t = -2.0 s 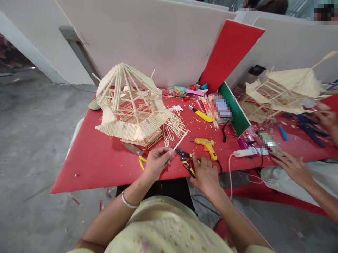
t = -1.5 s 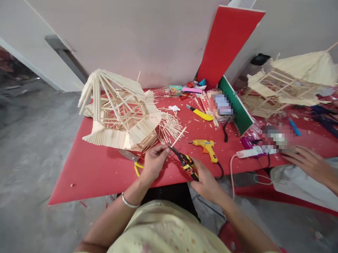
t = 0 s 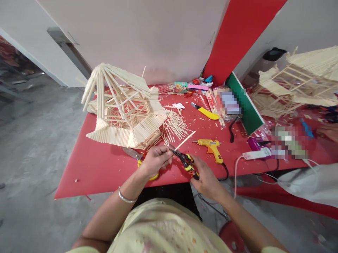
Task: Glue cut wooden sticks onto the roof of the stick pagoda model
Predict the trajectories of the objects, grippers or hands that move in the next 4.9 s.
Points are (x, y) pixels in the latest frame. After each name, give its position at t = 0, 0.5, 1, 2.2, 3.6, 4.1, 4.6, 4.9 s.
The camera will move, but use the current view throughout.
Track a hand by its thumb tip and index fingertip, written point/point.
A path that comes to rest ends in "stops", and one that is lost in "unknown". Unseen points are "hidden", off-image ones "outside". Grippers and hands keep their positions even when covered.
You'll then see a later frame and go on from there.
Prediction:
thin wooden stick: (184, 141) (183, 140) (185, 137) (127, 160) hidden (89, 168) (96, 168) (99, 168)
black and yellow cutting pliers: (187, 163) (191, 163) (193, 164) (173, 170) stops
scissors with red and yellow handles: (138, 158) (138, 158) (138, 158) (138, 165) (123, 172) (130, 173) (132, 176) (135, 176)
left hand: (175, 152)/(171, 160) (175, 150)/(174, 156) (174, 143)/(174, 137) (126, 166)/(131, 160) (84, 168)/(91, 175) (85, 171)/(97, 170) (92, 172)/(102, 174) (96, 170)/(103, 171)
right hand: (192, 176)/(188, 155) (196, 180)/(187, 164) (203, 190)/(187, 173) (147, 170)/(143, 160) (122, 178)/(120, 154) (127, 177)/(125, 158) (126, 186)/(128, 160) (129, 182)/(132, 163)

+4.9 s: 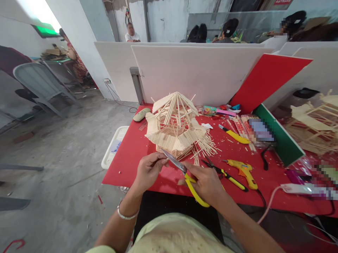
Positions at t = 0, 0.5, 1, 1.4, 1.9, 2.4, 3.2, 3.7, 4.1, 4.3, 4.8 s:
thin wooden stick: (166, 159) (153, 145) (185, 133) (176, 116) (174, 113) (172, 113) (172, 112) (173, 113) (174, 113) (177, 115) (196, 154)
scissors with red and yellow handles: (186, 174) (165, 169) (170, 170) stops
left hand: (165, 160)/(167, 162) (153, 146)/(154, 144) (173, 141)/(174, 138) (176, 127)/(175, 129) (174, 119)/(173, 122) (169, 118)/(172, 120) (173, 120)/(171, 121) (173, 120)/(171, 122) (174, 121)/(172, 122) (174, 126)/(172, 127) (194, 162)/(194, 164)
right hand: (182, 178)/(181, 163) (170, 173)/(168, 164) (184, 135)/(179, 139) (179, 119)/(178, 110) (178, 112)/(176, 106) (176, 111)/(174, 105) (176, 111)/(174, 105) (176, 111)/(174, 105) (177, 113)/(174, 105) (184, 118)/(184, 107) (196, 155)/(193, 160)

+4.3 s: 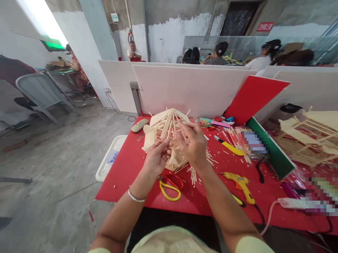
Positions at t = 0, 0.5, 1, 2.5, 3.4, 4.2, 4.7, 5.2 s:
thin wooden stick: (173, 131) (191, 169) (194, 183) (187, 184) (208, 175) (201, 184) (204, 200) (185, 241)
scissors with red and yellow handles: (166, 184) (166, 184) (166, 184) (184, 197) (171, 184) stops
yellow utility knife: (230, 147) (230, 147) (230, 147) (230, 147) (226, 144) (218, 189) (220, 197) hidden
left hand: (170, 141)/(168, 141) (189, 177)/(189, 178) (193, 183)/(192, 188) (187, 186)/(188, 186) (210, 176)/(209, 177) (205, 183)/(202, 184) (209, 200)/(204, 200) (190, 225)/(187, 232)
right hand: (180, 133)/(179, 124) (191, 170)/(188, 174) (204, 196)/(200, 185) (186, 198)/(182, 186) (231, 150)/(230, 146) (224, 200)/(222, 181) (227, 211)/(228, 193) unknown

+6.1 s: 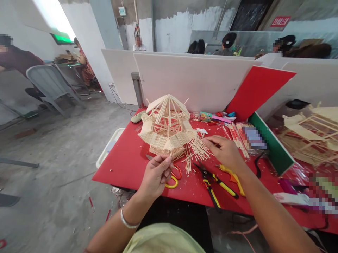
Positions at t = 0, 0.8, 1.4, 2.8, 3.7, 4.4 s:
thin wooden stick: (171, 155) (217, 175) (220, 167) (164, 115) (164, 113) (165, 112)
yellow hot glue gun: (232, 176) (238, 173) (243, 171) (197, 94) (195, 97) (195, 97)
left hand: (172, 159)/(170, 160) (214, 180)/(211, 184) (216, 173)/(214, 179) (163, 118)/(163, 122) stops
right hand: (205, 142)/(202, 140) (225, 163)/(220, 165) (243, 179)/(245, 179) (189, 105)/(202, 97) (189, 108)/(200, 100) (189, 108)/(201, 99)

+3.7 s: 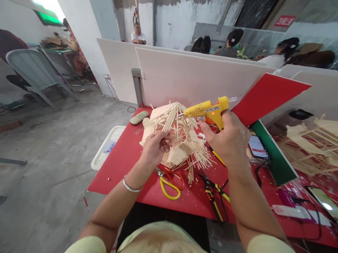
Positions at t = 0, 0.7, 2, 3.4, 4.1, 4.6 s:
thin wooden stick: (173, 125) (174, 124) (169, 132) (166, 136) (169, 135) (168, 139)
yellow hot glue gun: (210, 111) (211, 111) (207, 111) (198, 120) (202, 121) (203, 120)
left hand: (170, 131)/(170, 133) (170, 131)/(170, 133) (167, 141)/(169, 142) (164, 144)/(166, 145) (169, 143)/(170, 144) (167, 148)/(169, 150)
right hand: (203, 123)/(216, 113) (203, 123)/(217, 114) (203, 122)/(214, 113) (200, 132)/(206, 123) (203, 132)/(210, 123) (203, 131)/(210, 123)

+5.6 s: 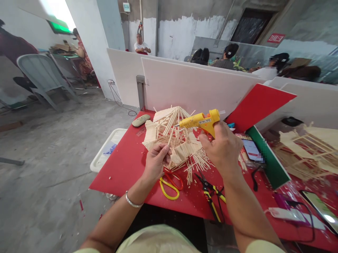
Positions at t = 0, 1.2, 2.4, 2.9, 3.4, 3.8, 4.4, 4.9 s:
thin wooden stick: (170, 138) (174, 129) (175, 124) (174, 124) stops
yellow hot glue gun: (204, 121) (206, 116) (205, 111) stops
left hand: (169, 146)/(169, 147) (171, 140)/(172, 141) (173, 134)/(172, 137) (174, 133)/(171, 135) (169, 131)/(170, 135) stops
right hand: (204, 132)/(210, 124) (204, 126)/(212, 120) (207, 121)/(211, 113) (207, 122)/(212, 114) (207, 124)/(211, 116) stops

